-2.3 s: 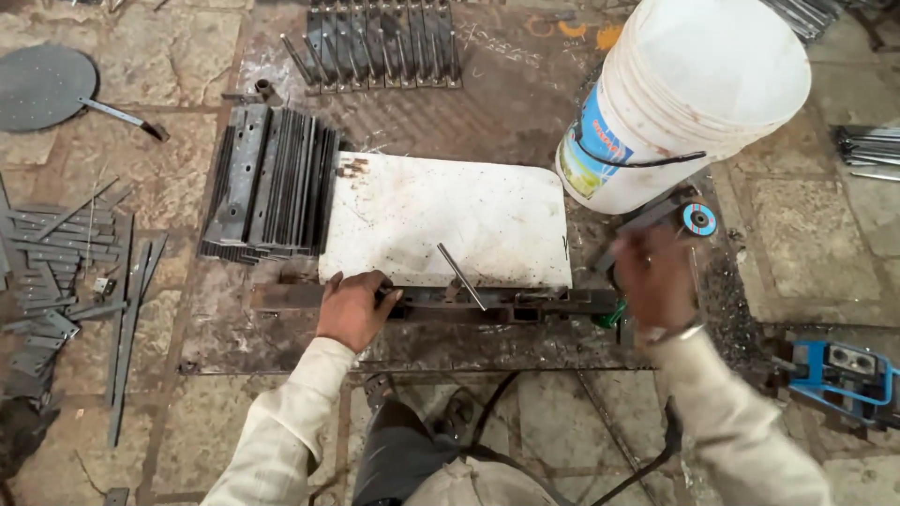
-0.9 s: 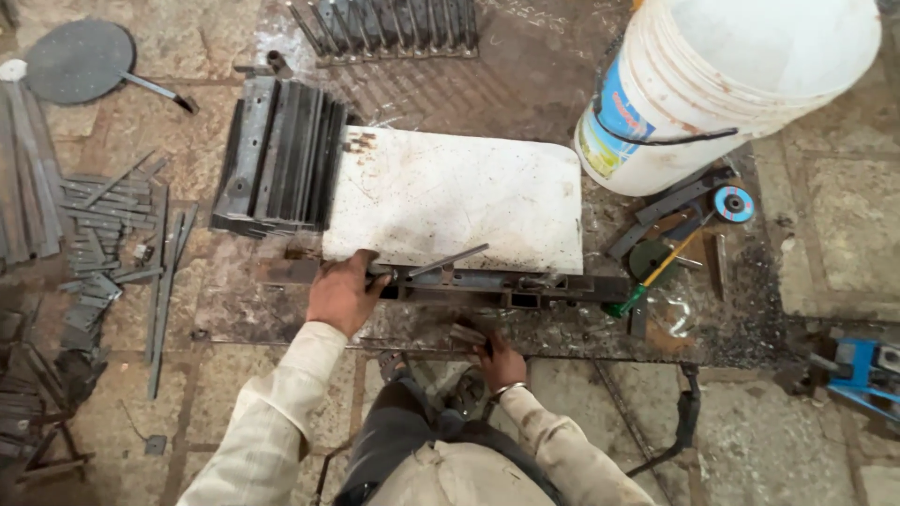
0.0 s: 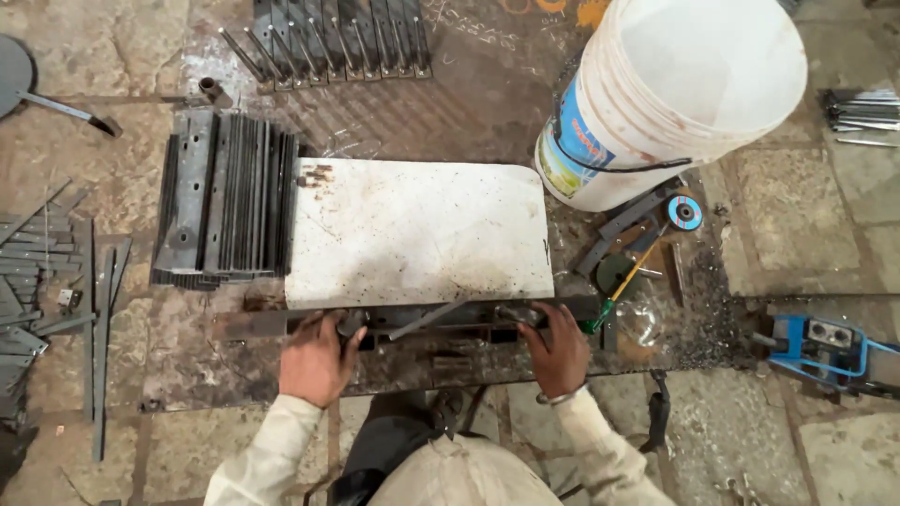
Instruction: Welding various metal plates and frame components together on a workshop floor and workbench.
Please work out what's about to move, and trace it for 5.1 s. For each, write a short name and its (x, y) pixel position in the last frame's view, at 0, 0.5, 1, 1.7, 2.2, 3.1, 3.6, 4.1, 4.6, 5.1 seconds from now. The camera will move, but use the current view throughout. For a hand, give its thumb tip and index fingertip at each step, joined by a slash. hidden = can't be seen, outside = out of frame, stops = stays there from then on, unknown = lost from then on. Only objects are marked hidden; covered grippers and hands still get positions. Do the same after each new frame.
welded bracket with two rods: (439, 315) (439, 315) (439, 315) (436, 313) (438, 321) (426, 347) (436, 322) (422, 190) (417, 182) (418, 183)
dark angle-iron spacer: (520, 315) (680, 298) (536, 348) hidden hidden hidden hidden hidden hidden hidden
dark angle-iron spacer: (349, 322) (187, 350) (336, 358) hidden hidden hidden hidden hidden hidden hidden
left hand: (361, 332)/(337, 317) (186, 321)/(187, 331) (334, 349)/(342, 359) (397, 297)/(399, 292) (414, 317)/(413, 312) (416, 315)/(407, 305) (416, 323)/(421, 315) (408, 197)/(403, 201) (384, 217)/(360, 221) (365, 262)/(333, 272)
right hand: (522, 324)/(539, 305) (694, 295)/(707, 290) (536, 342)/(540, 346) (467, 313)/(466, 295) (460, 332)/(456, 323) (459, 349)/(463, 347) (454, 324)/(456, 316) (438, 187)/(434, 184) (493, 258)/(510, 260) (488, 259)/(508, 259)

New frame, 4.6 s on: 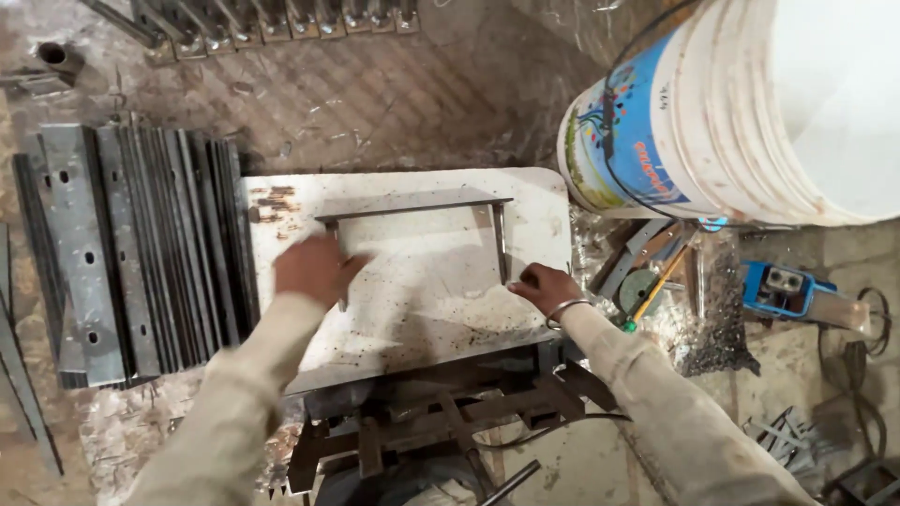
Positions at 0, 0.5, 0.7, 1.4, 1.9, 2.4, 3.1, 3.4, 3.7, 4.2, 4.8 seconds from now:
welded bracket with two rods: (415, 207) (415, 207) (416, 209) (417, 221) (423, 230) (516, 264) outside outside outside outside outside
left hand: (377, 264)/(343, 265) (356, 317)/(315, 331) (356, 318)/(313, 331) (330, 292)/(321, 297) (328, 322)/(289, 277) (331, 340)/(293, 264) (331, 328)/(298, 273) (337, 330)/(299, 268) (339, 335)/(301, 267) (336, 337)/(297, 260) (332, 288)/(296, 249)
right hand: (509, 287)/(526, 281) (503, 286)/(523, 279) (503, 286)/(523, 279) (521, 278)/(535, 277) (520, 263)/(524, 250) (533, 197)/(549, 187) outside outside outside (450, 155)/(459, 105) (719, 381)/(690, 341)

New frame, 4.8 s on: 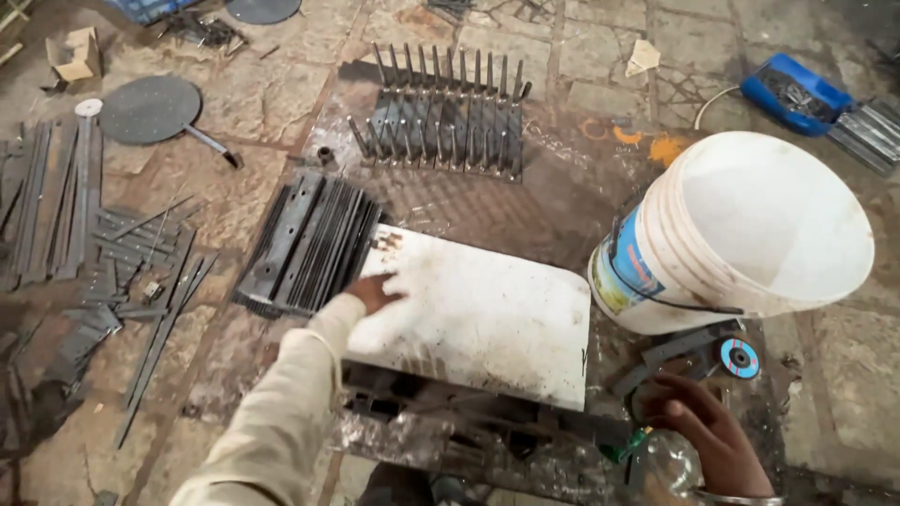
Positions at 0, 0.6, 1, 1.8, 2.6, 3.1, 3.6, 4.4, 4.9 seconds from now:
flat steel plate with holes: (285, 236) (285, 236) (285, 236) (288, 234) (534, 350) (506, 376) (464, 340) (464, 372) (462, 380)
left hand: (406, 297)/(394, 272) outside (204, 200)/(206, 208) (280, 268)/(283, 268) (465, 374)/(467, 363) (429, 317)/(422, 280) (396, 317)/(388, 326) (400, 355)/(397, 354) (403, 364)/(414, 362)
right hand: (671, 404)/(654, 378) (554, 416)/(549, 396) (443, 467)/(456, 436) (407, 465)/(436, 420) (542, 423)/(536, 411) (594, 447)/(571, 415) (536, 361)/(540, 357) (531, 395)/(534, 390) (532, 401)/(534, 391)

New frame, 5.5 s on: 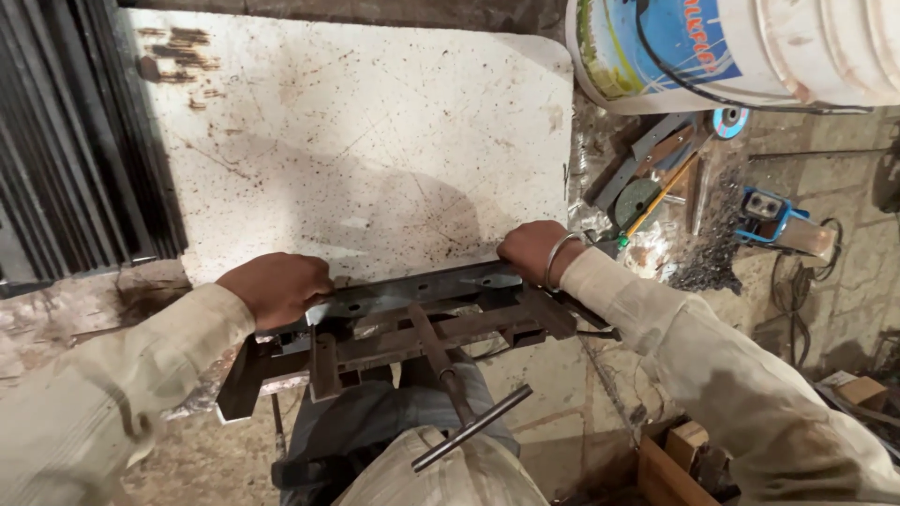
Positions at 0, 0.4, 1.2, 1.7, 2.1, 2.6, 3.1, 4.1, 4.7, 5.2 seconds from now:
flat steel plate with holes: (418, 290) (417, 290) (421, 291) (416, 283) (435, 278) (439, 283) (444, 282) (438, 283) (442, 281) (446, 281)
T-handle clamp screw: (471, 427) (471, 427) (471, 427) (471, 427) (471, 427) (471, 427) (471, 427) (432, 451) (461, 416) (448, 431)
small metal spacer block: hidden hidden (472, 369) (425, 332) (419, 340) (399, 326) hidden hidden hidden hidden
left hand: (320, 298)/(328, 298) (314, 299)/(325, 300) (388, 295)/(395, 280) (381, 281)/(393, 272) (399, 276)/(394, 272) (405, 277)/(389, 282) (403, 278)/(401, 275) (401, 280)/(401, 272) (403, 282)/(392, 279) (404, 283)/(401, 273)
right hand: (519, 265)/(513, 262) (522, 274)/(523, 271) (458, 384)/(476, 355) (402, 355)/(462, 332) (388, 359)/(443, 335) (370, 331)/(412, 313) (394, 359)/(435, 342) (436, 499)/(430, 463) (448, 415)/(491, 373) (434, 496)/(435, 448)

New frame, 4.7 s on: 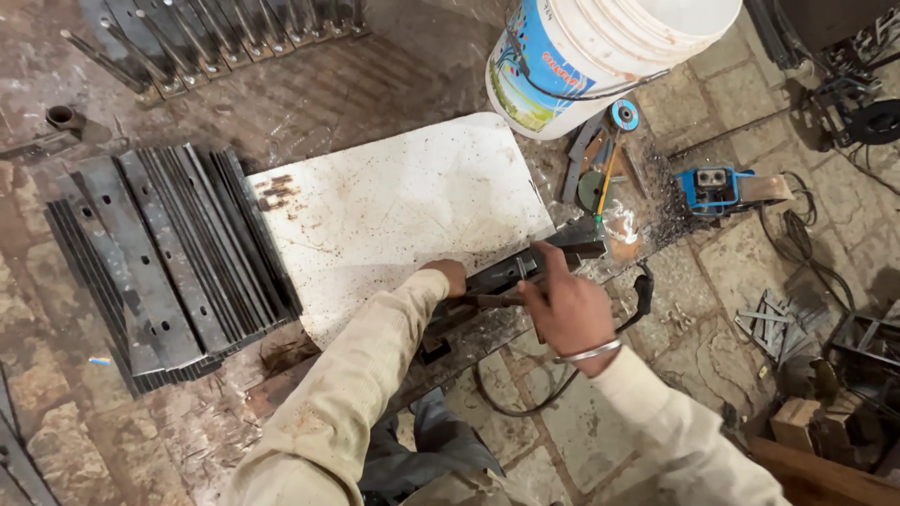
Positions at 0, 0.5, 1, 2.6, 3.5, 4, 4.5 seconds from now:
T-handle clamp screw: (534, 302) (530, 306) (521, 308) (534, 282) stops
short shiny steel rod: (619, 174) (619, 174) (619, 174) (619, 174) (641, 177) (652, 179) (706, 204)
left hand: (457, 288)/(448, 291) (458, 289)/(452, 287) (452, 290)/(445, 290) (744, 244)/(730, 212) (658, 297)/(633, 271) (652, 306)/(625, 289) (661, 294)/(634, 279)
right hand: (524, 284)/(538, 245) (538, 335)/(524, 292) (505, 321)/(541, 308) unknown

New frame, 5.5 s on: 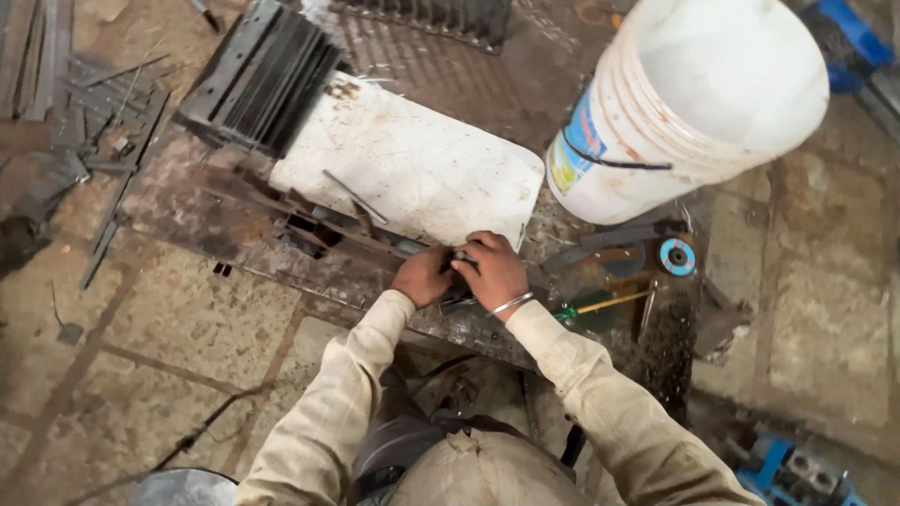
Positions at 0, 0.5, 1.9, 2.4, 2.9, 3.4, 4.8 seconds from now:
dark angle-iron spacer: (457, 301) (459, 306) (507, 284) (467, 257) (464, 262) (440, 260) (458, 239)
black welding torch: (574, 443) (574, 443) (574, 443) (574, 443) (574, 443) (578, 438) (508, 462)
right hand: (457, 263)/(462, 250) (469, 339)/(474, 305) (530, 295)/(524, 283) (468, 264)/(472, 245) (474, 287)/(489, 239) (585, 419)/(609, 418) (499, 474)/(494, 481)

